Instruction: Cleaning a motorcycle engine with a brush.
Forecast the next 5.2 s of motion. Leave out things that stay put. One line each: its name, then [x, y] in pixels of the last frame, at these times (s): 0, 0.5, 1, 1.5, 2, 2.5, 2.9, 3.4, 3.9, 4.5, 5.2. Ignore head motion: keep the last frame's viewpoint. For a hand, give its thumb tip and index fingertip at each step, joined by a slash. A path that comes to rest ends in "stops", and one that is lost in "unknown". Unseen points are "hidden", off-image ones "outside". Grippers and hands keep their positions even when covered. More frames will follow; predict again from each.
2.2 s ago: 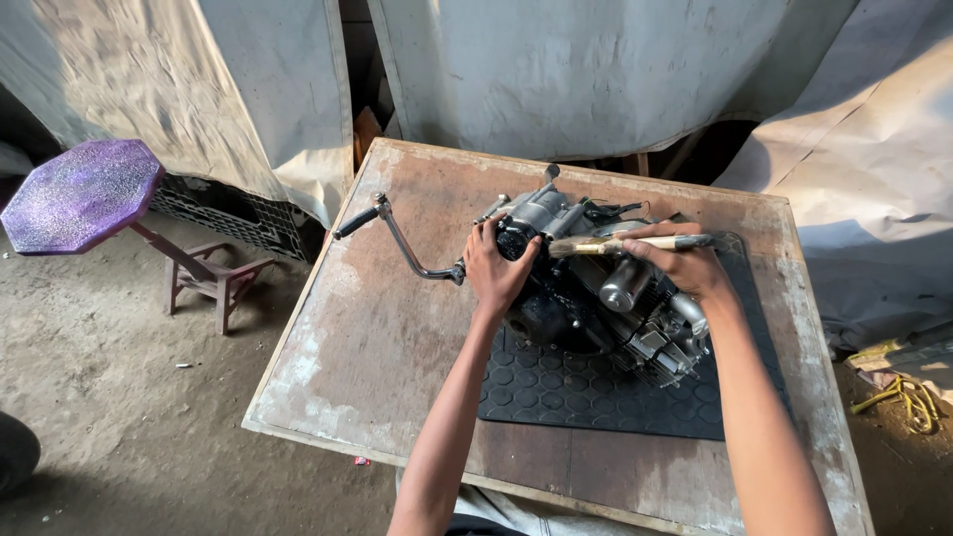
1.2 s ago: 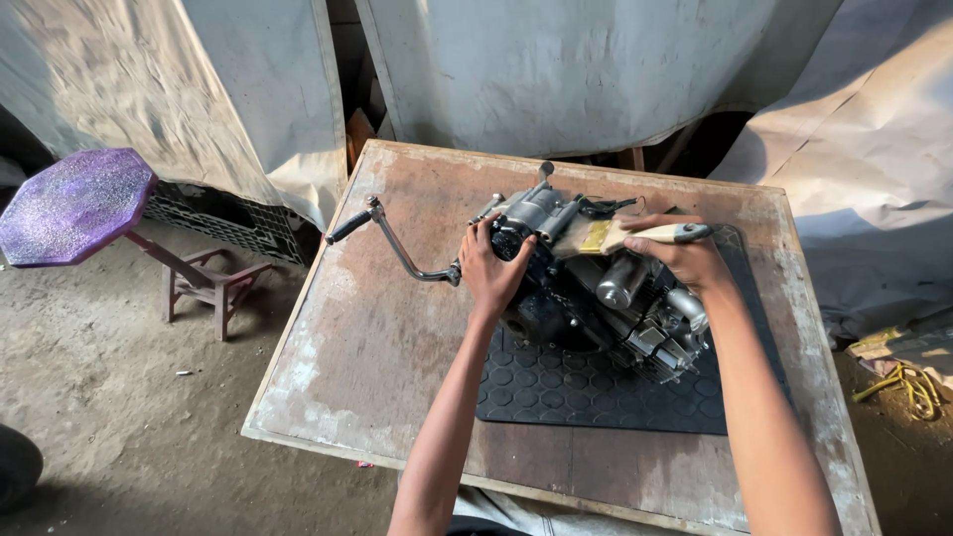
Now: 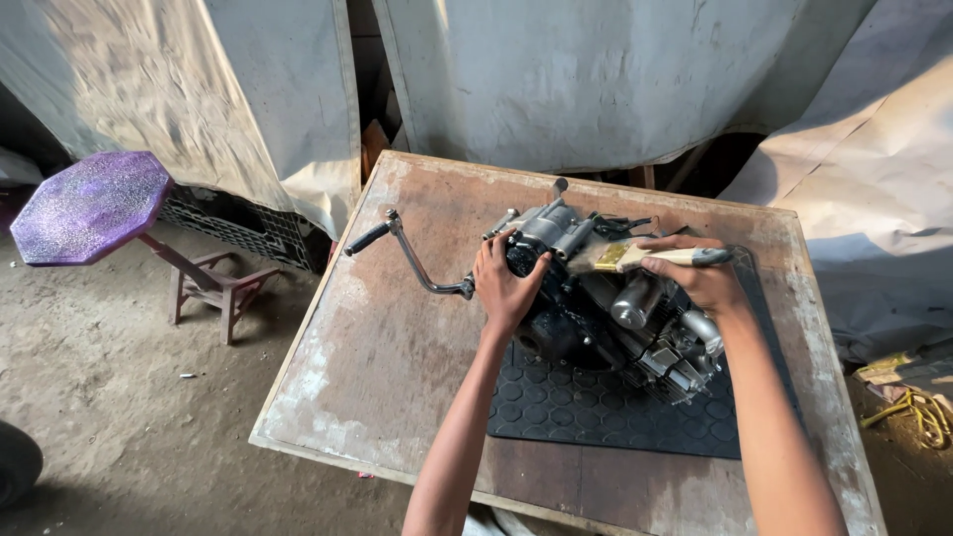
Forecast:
wooden-handled paintbrush: [645, 258] [641, 260] [641, 257] [646, 258] [647, 255] [647, 253] [648, 247] [647, 252] [646, 259] [646, 257] [647, 238]

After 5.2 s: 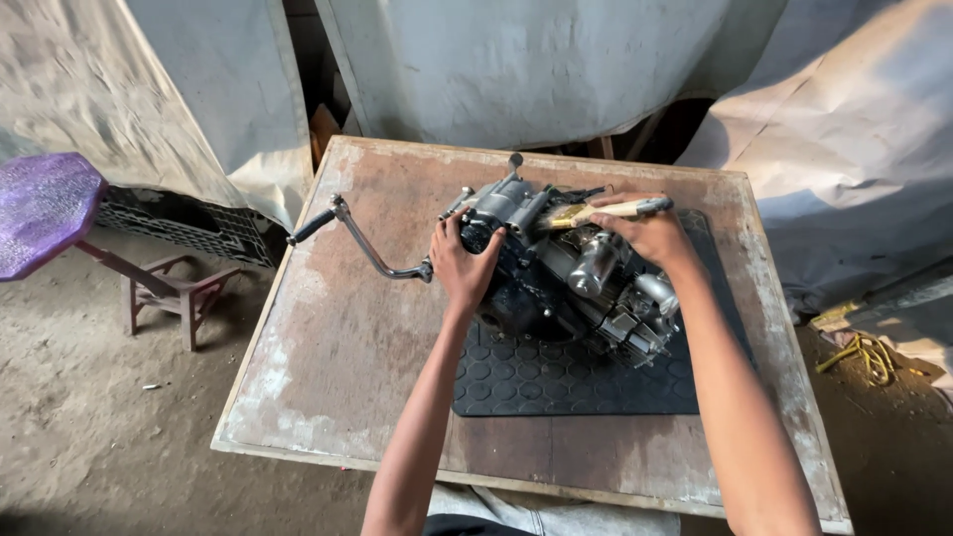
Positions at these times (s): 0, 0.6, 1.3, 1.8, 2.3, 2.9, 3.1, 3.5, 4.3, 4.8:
wooden-handled paintbrush: [599, 211] [601, 205] [625, 217] [516, 161] [537, 169] [521, 153] [512, 143] [520, 134] [478, 141] [511, 134]
left hand: [506, 232]/[470, 210] [505, 231]/[470, 210] [592, 241]/[595, 187] [539, 183]/[545, 166] [534, 188]/[536, 168] [524, 179]/[516, 159] [524, 169]/[515, 158] [534, 161]/[521, 159] [505, 161]/[490, 173] [525, 164]/[509, 158]
right hand: [589, 223]/[588, 207] [592, 213]/[594, 200] [611, 210]/[606, 201] [612, 234]/[617, 197] [608, 236]/[611, 213] [601, 251]/[615, 215] [602, 251]/[615, 215] [603, 249]/[615, 213] [601, 252]/[612, 214] [595, 247]/[608, 211]

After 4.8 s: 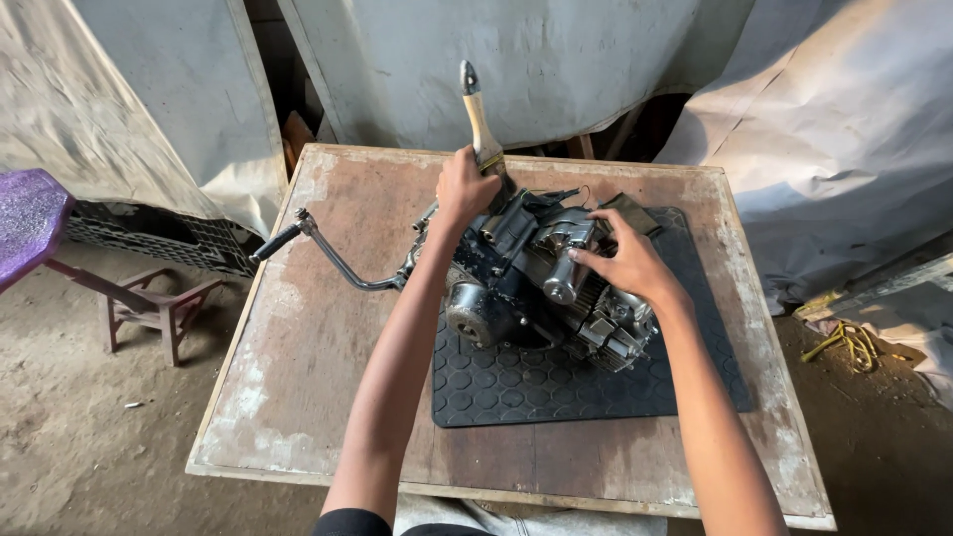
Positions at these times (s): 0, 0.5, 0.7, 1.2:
wooden-handled paintbrush: [484, 140] [463, 145] [450, 149] [467, 146]
left hand: [499, 170]/[483, 165] [481, 165]/[471, 178] [473, 153]/[462, 171] [490, 164]/[476, 180]

